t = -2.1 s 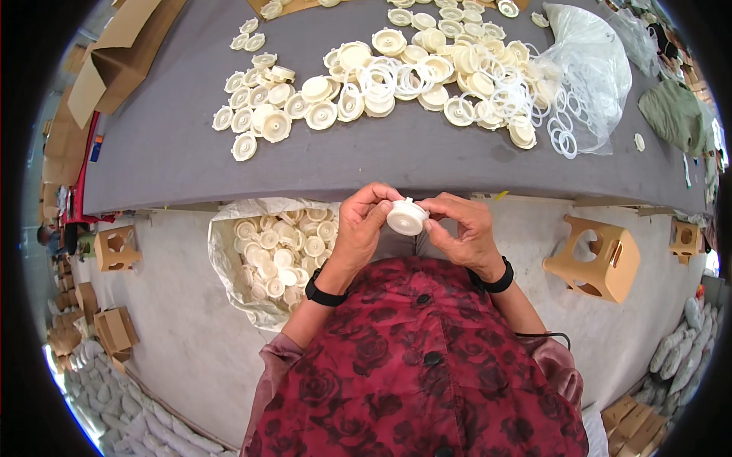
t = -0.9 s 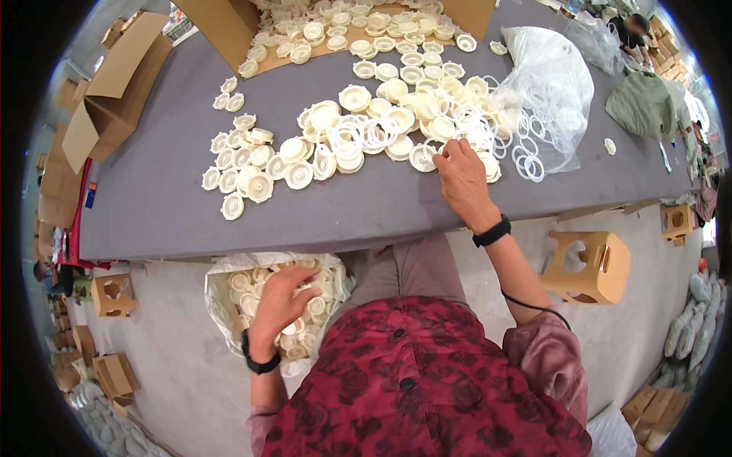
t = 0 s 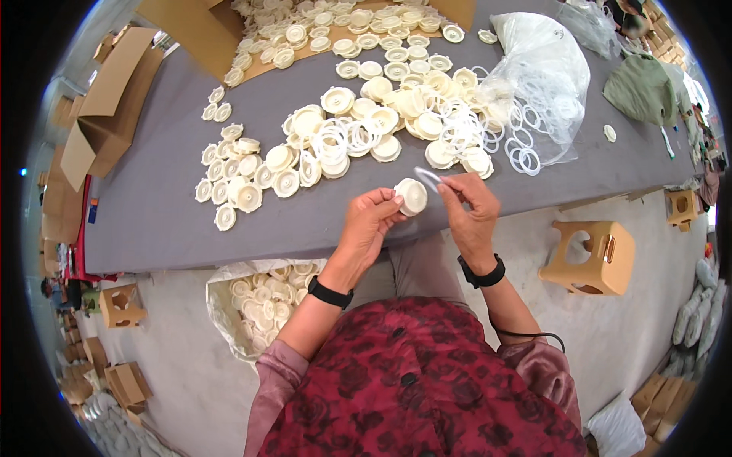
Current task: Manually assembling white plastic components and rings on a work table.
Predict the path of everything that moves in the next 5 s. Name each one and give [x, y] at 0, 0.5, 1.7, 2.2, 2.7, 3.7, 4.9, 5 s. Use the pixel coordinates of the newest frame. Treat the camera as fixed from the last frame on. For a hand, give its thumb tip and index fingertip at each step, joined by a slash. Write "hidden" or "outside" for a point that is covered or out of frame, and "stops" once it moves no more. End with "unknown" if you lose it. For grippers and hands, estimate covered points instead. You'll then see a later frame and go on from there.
cream plastic cap: [411, 197] [389, 222] [387, 257] [381, 245] [391, 275] [388, 276] stops
translucent white ring: [429, 179] [392, 227] [389, 258] [382, 246] [391, 274] [388, 275] [388, 281] [388, 281]
left hand: [399, 200]/[404, 200] [380, 228]/[385, 220] [376, 256]/[379, 252] [361, 244]/[374, 236] [369, 268]/[385, 259] [371, 284]/[378, 262] [374, 289]/[376, 271] [373, 288]/[377, 272]
right hand: [444, 187]/[445, 178] [412, 232]/[411, 225] [403, 238]/[401, 242] [394, 253]/[391, 244] [408, 267]/[402, 256] [406, 282]/[400, 265] [406, 283]/[406, 276] [406, 283]/[406, 277]

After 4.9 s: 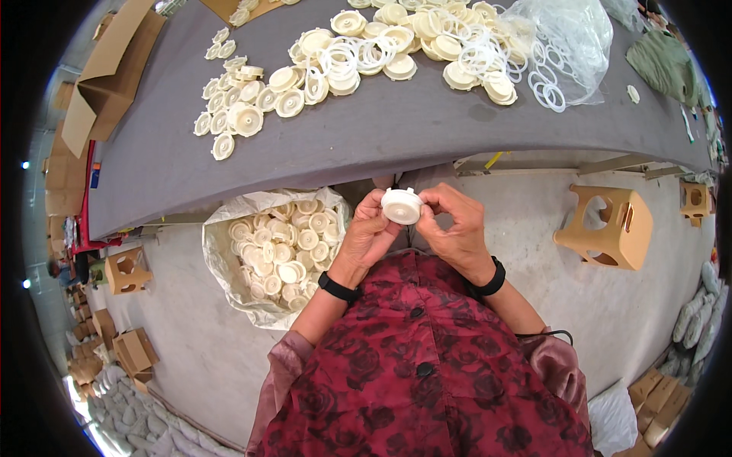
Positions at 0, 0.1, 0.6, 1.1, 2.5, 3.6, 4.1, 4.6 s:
cream plastic cap: [401, 206] [401, 206] [398, 215] [399, 221] [421, 212] [408, 220] hidden hidden
translucent white ring: [401, 206] [401, 206] [398, 215] [399, 220] [421, 212] [408, 218] hidden hidden
cream plastic cap: [399, 66] [399, 66] [399, 66] [399, 66] [399, 66] [399, 66] [399, 66] [394, 84]
left hand: [384, 216]/[388, 196] [384, 215]/[388, 197] [380, 215]/[387, 209] [401, 213]/[401, 218] [398, 220]/[403, 207] [396, 215]/[399, 201] [296, 273]/[290, 265] [378, 173]/[382, 160]
right hand: [422, 208]/[422, 198] [422, 208]/[422, 200] [418, 210]/[416, 204] [412, 210]/[408, 203] [428, 216]/[423, 193] [421, 228]/[416, 208] [403, 175]/[401, 150] [396, 97]/[408, 76]

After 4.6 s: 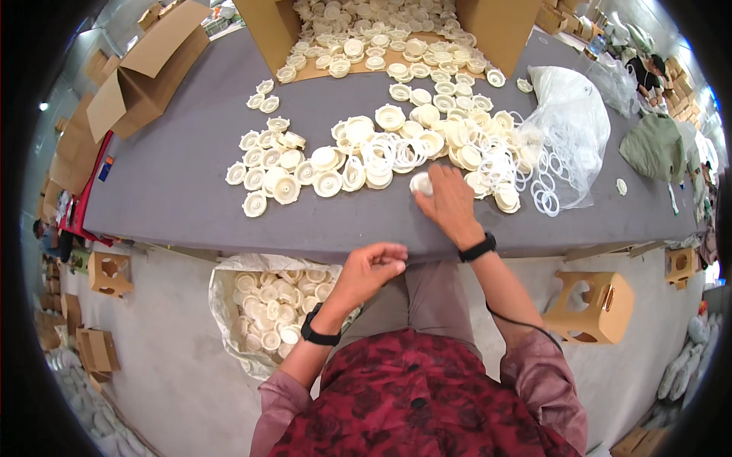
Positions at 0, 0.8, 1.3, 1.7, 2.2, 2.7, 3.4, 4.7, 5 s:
cream plastic cap: [422, 184] [387, 241] [396, 236] [400, 245] [402, 253] [399, 252] [403, 252] [410, 284] [407, 293]
translucent white ring: hidden [432, 146] [413, 227] [406, 256] [404, 252] [399, 252] [403, 252] [409, 282] [406, 290]
left hand: [399, 263]/[402, 251] [381, 244]/[384, 242] [388, 241]/[393, 233] [378, 246]/[394, 242] [393, 259]/[399, 250] [387, 256]/[390, 250] [396, 261]/[398, 252] [390, 280]/[398, 264] [400, 283]/[408, 279]
right hand: [420, 195]/[434, 178] [455, 149]/[452, 145] [429, 220]/[427, 219] [421, 245]/[419, 245] [417, 243]/[416, 243] [414, 252]/[415, 248] [416, 260]/[420, 244] [429, 277]/[423, 266] [423, 284]/[414, 269]

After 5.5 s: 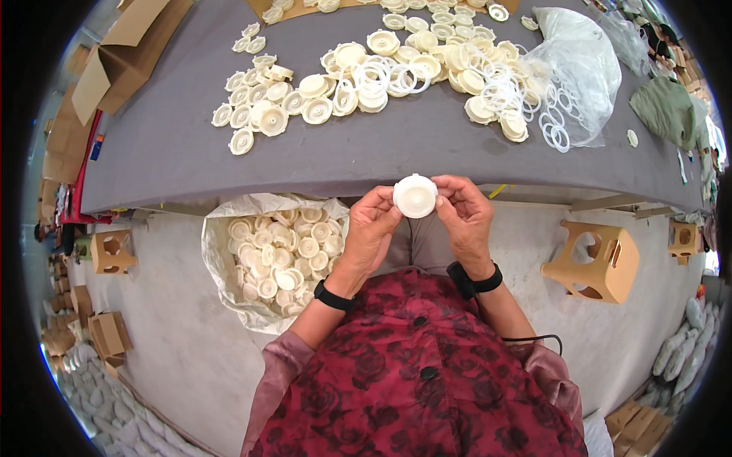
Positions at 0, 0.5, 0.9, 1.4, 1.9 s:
cream plastic cap: [415, 197] [411, 224] [412, 206] hidden hidden
translucent white ring: [415, 197] [411, 223] [412, 206] hidden hidden
translucent white ring: [416, 78] [416, 78] [416, 78] [416, 78] [421, 121]
left hand: [403, 211]/[405, 189] [399, 220]/[407, 214] [400, 206]/[404, 188] [292, 265]/[289, 248] [381, 189]/[386, 176]
right hand: [441, 195]/[436, 177] [428, 211]/[420, 195] [429, 200]/[421, 192] [419, 125]/[425, 107] [444, 115]/[446, 100]

